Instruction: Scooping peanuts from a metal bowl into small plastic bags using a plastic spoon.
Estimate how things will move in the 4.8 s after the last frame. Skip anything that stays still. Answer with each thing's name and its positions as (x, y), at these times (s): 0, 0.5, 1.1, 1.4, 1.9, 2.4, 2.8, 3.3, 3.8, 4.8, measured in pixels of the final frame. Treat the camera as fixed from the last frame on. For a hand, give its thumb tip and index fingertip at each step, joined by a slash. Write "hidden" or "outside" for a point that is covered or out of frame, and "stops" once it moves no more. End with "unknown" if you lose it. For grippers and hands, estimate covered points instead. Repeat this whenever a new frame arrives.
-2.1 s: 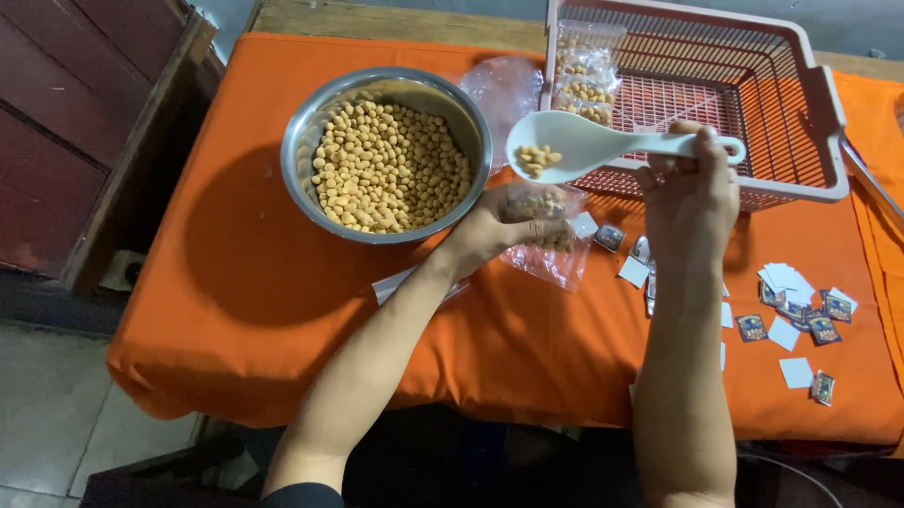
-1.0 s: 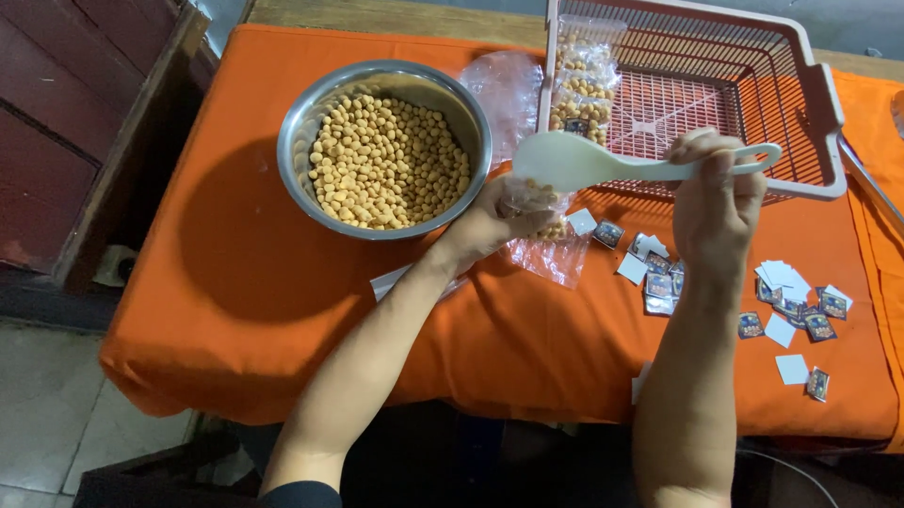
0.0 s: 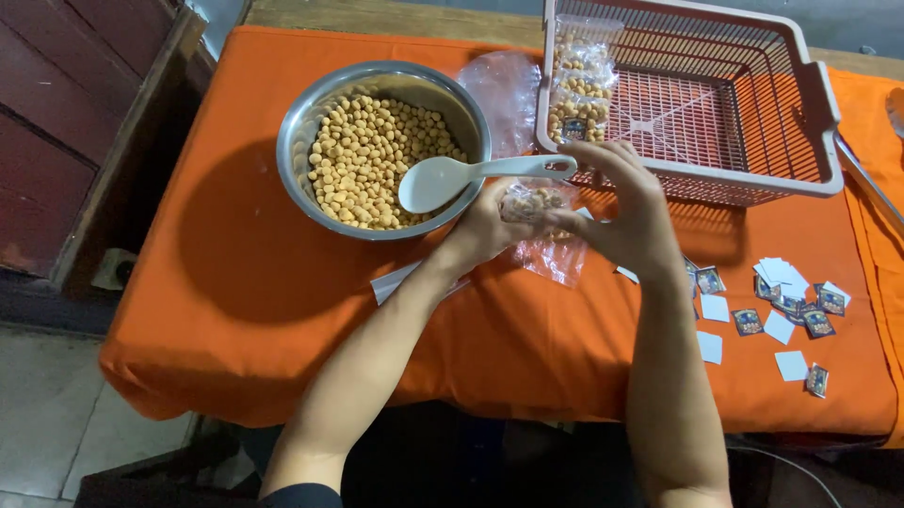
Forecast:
small clear plastic bag: (551, 257) (551, 257) (551, 257) (551, 257) (551, 257) (501, 231) (515, 227) (573, 258) (605, 226) (540, 131)
left hand: (569, 231)/(545, 187) (565, 239)/(558, 184) (558, 229)/(534, 173) (533, 211)/(521, 167) (522, 207)/(513, 169) (576, 351)/(563, 343) (601, 338)/(574, 335) (577, 244)/(573, 212) (568, 237)/(555, 204) (539, 209)/(536, 194)
right hand: (538, 226)/(556, 141) (549, 233)/(558, 174) (556, 188)/(558, 178) (552, 176)/(559, 171) (553, 177)/(567, 179) (508, 214)/(519, 218) (508, 231)/(512, 223) (594, 245)/(569, 225) (674, 151)/(668, 152) (544, 202)/(559, 208)

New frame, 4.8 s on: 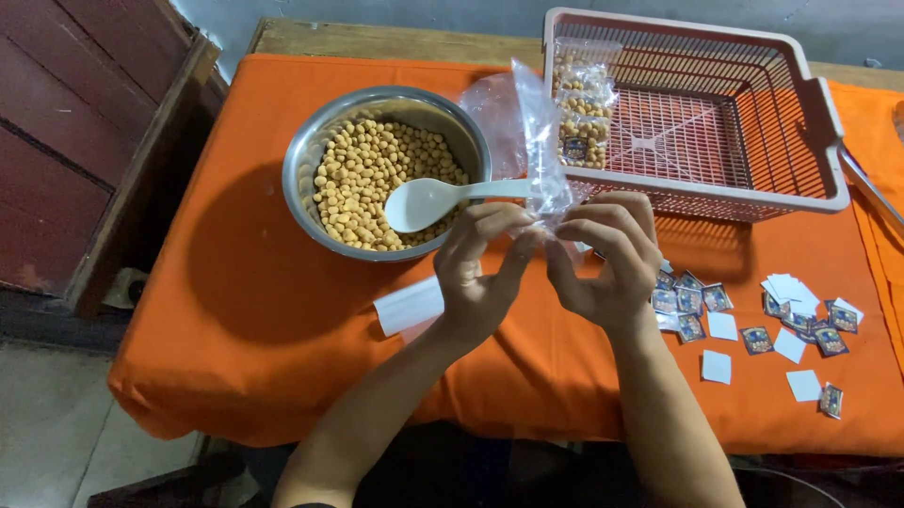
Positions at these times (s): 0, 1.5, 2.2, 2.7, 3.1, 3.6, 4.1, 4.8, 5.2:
small clear plastic bag: (541, 155) (544, 132) (561, 180) (515, 165) (515, 158) (541, 165) (547, 205) (524, 194) (522, 187)
left hand: (542, 232)/(538, 217) (514, 209)/(524, 202) (535, 227)/(510, 225) (504, 215)/(498, 213) (494, 202)/(493, 223) (519, 211)/(512, 195) (540, 248)/(524, 192) (508, 218)/(517, 218) (504, 208)/(511, 225)
right hand: (546, 225)/(561, 230) (563, 208)/(582, 172) (546, 249)/(567, 178) (554, 212)/(580, 188) (563, 207)/(578, 205) (583, 211)/(597, 179) (566, 236)/(579, 188) (545, 224)/(558, 222) (556, 210)/(554, 205)

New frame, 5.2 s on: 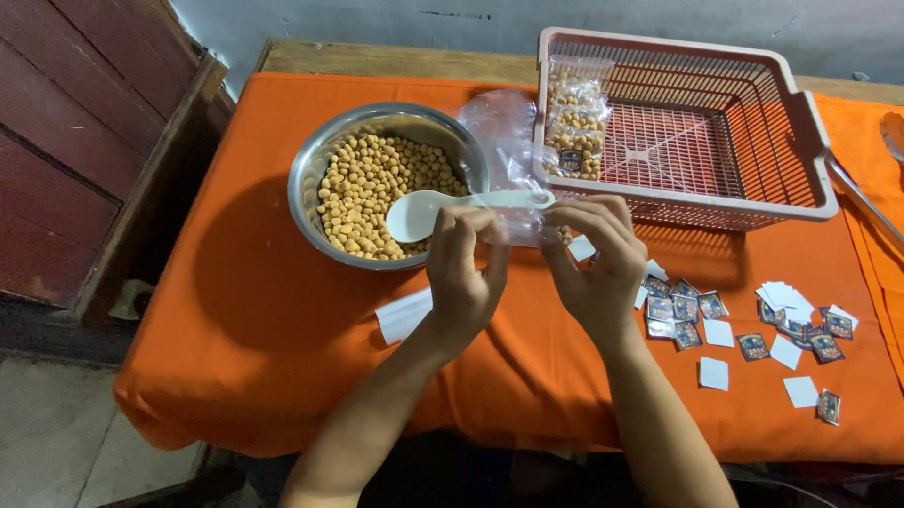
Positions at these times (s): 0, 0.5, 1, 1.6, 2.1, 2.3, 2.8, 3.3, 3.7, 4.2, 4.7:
small clear plastic bag: (514, 198) (532, 209) (526, 210) (513, 218) (515, 214) (516, 217) (519, 218) (522, 231) (522, 225) (531, 232) (526, 232)
left hand: (496, 218)/(503, 234) (506, 212)/(500, 198) (515, 231)/(514, 212) (505, 225)/(509, 220) (499, 221)/(505, 223) (506, 222)/(503, 212) (502, 224)/(505, 221) (491, 227)/(505, 225) (505, 221)/(510, 221) (508, 217)/(517, 212) (500, 220)/(508, 223)
right hand: (547, 219)/(544, 215) (550, 227)/(559, 184) (543, 221)/(574, 167) (534, 236)/(546, 196) (553, 216)/(557, 223) (550, 219)/(556, 212) (563, 227)/(551, 233) (563, 223)/(557, 220) (558, 219)/(553, 211) (563, 223)/(559, 233) (549, 219)/(560, 248)

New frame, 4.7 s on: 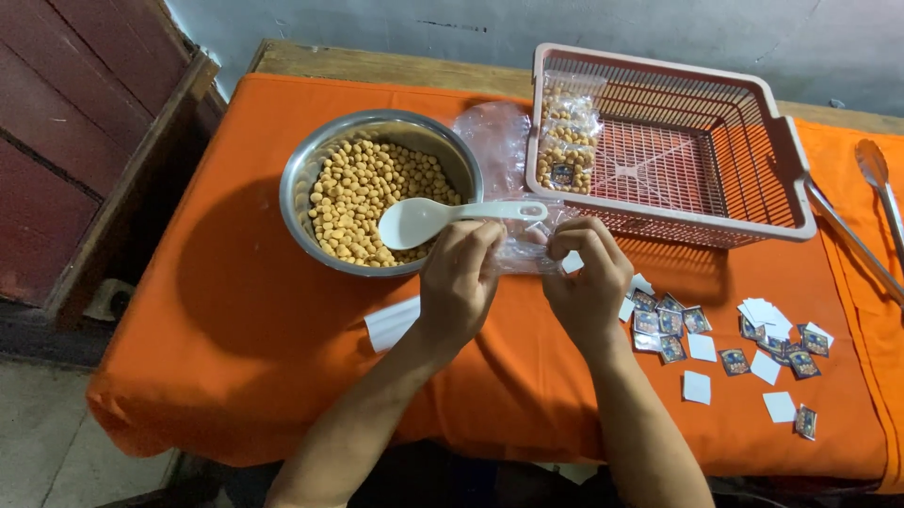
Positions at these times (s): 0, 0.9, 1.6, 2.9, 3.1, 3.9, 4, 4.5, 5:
white plastic spoon: (449, 214) (449, 214) (449, 214) (449, 214) (449, 214) (449, 214) (449, 214) (442, 205) (440, 176)
small clear plastic bag: (523, 243) (537, 255) (541, 294) (537, 269) (541, 278) (540, 275) (540, 274) (543, 265) (529, 253)
left hand: (498, 231)/(506, 234) (555, 275)/(545, 230) (541, 266)/(575, 260) (552, 263)/(554, 277) (553, 269)/(556, 282) (554, 313)/(560, 221) (553, 307)/(559, 233) (564, 292)/(552, 257) (550, 283)/(545, 238)
right hand: (545, 231)/(555, 260) (558, 239)/(573, 243) (552, 271)/(555, 229) (562, 270)/(539, 268) (554, 280)/(535, 289) (528, 294)/(527, 275) (533, 283)/(527, 273) (489, 214)/(485, 180) (459, 172)/(466, 153)

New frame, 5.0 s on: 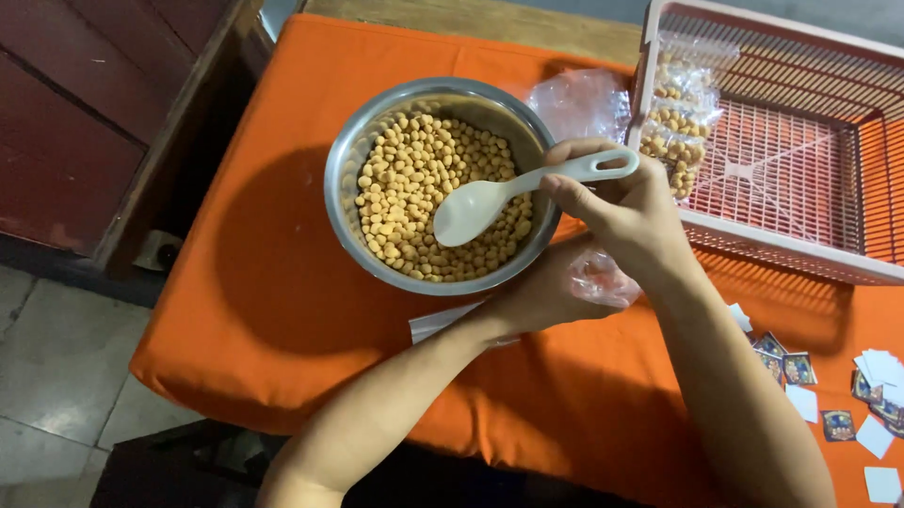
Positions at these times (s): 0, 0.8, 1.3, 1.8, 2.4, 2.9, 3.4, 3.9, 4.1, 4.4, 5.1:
white plastic spoon: (511, 188) (541, 161) (585, 151) (681, 178) (637, 155) (527, 179) (579, 166) (663, 179) (679, 185) (686, 246) (517, 187)
small clear plastic bag: (602, 278) (590, 270) (589, 263) (587, 267) (588, 257) (598, 266) (590, 268) stops
left hand: (625, 320)/(625, 261) (636, 303)/(630, 236) (625, 306)/(627, 246) (578, 245)/(607, 235) (618, 288)/(610, 249) (617, 298)/(613, 241) (628, 313)/(630, 243) (615, 298)/(619, 241) (607, 293)/(596, 218) (617, 285)/(609, 234) (613, 305)/(620, 244)
right hand: (537, 187)/(547, 160) (594, 142)/(584, 135) (659, 123)/(653, 117) (766, 120)/(748, 128) (726, 121)/(709, 117) (562, 167)/(558, 162) (656, 125)/(642, 132) (760, 86)/(719, 118) (807, 91)/(740, 132) (738, 204)/(695, 234) (570, 163)/(555, 163)

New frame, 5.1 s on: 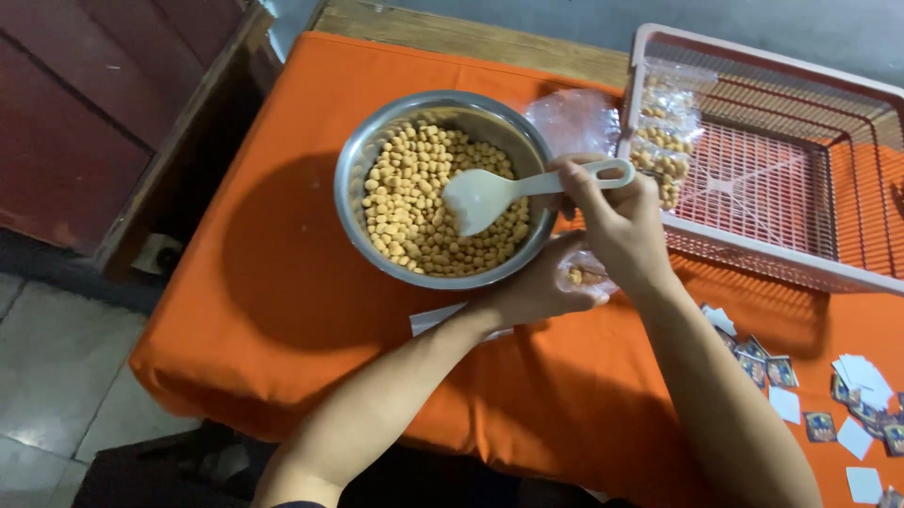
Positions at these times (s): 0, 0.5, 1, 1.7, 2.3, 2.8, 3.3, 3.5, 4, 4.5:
white plastic spoon: (518, 188) (616, 163) (675, 190) (550, 173) (517, 184) (550, 160) (682, 179) (682, 206) (532, 182) (542, 179)
left hand: (606, 305)/(612, 248) (612, 281)/(604, 243) (568, 234)/(602, 243) (580, 289)/(584, 236) (578, 275)/(594, 231) (607, 286)/(602, 254) (616, 278)/(626, 260) (608, 285)/(605, 240) (604, 292)/(604, 242) (582, 285)/(593, 232)
right hand: (567, 166)/(553, 167) (715, 104)/(674, 128) (770, 116)/(719, 142) (588, 160)/(579, 152) (546, 179)/(541, 172) (622, 143)/(605, 144) (780, 98)/(731, 138) (778, 140)/(726, 168) (567, 182)/(557, 168) (604, 153)/(588, 155)

